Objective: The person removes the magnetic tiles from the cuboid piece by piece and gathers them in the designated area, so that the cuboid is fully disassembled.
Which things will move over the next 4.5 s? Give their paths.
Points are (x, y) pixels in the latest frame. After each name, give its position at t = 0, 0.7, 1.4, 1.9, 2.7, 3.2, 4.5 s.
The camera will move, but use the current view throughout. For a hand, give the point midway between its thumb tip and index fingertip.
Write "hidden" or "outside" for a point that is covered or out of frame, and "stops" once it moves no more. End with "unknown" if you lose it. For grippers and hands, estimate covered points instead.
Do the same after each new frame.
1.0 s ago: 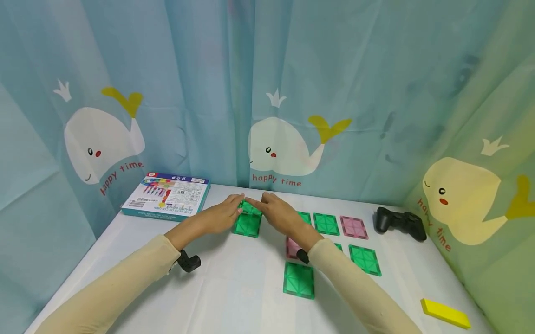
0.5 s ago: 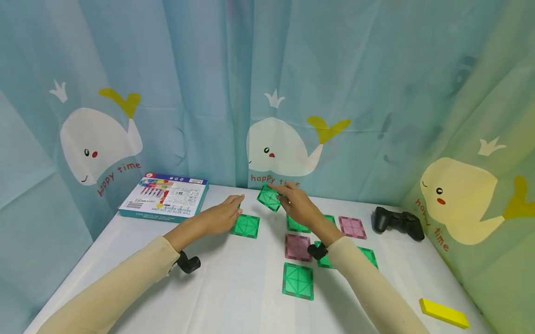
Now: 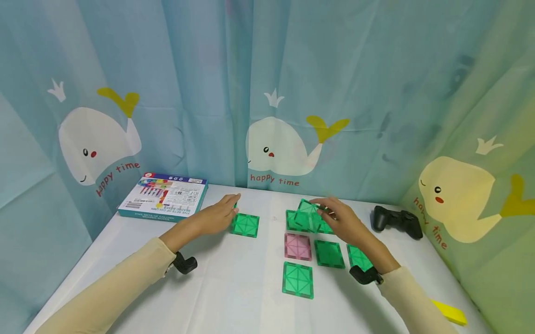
green square magnetic tile: (309, 214) (341, 279) (337, 291) stops
green square magnetic tile: (245, 225) (245, 225) (245, 225) (245, 225) (245, 225) (248, 226) (258, 217)
right hand: (324, 208) (354, 264) (347, 281) (345, 276) (272, 224) (262, 227) (271, 211)

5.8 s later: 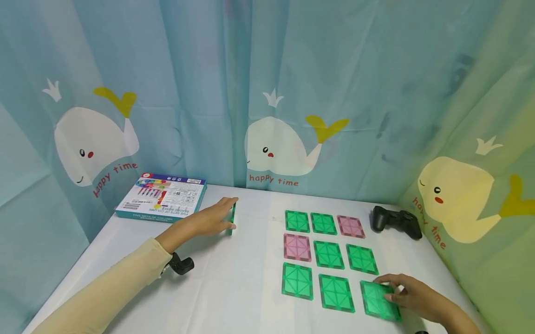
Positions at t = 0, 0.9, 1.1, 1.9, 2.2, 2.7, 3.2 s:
green square magnetic tile: (232, 216) (232, 217) (233, 216) (232, 216) (232, 217) (245, 225) (280, 257)
left hand: (247, 211) (246, 211) (246, 210) (245, 211) (243, 211) (235, 228) (235, 230)
right hand: (389, 291) (350, 265) (318, 247) (242, 220) (243, 220) (259, 226) (293, 260)

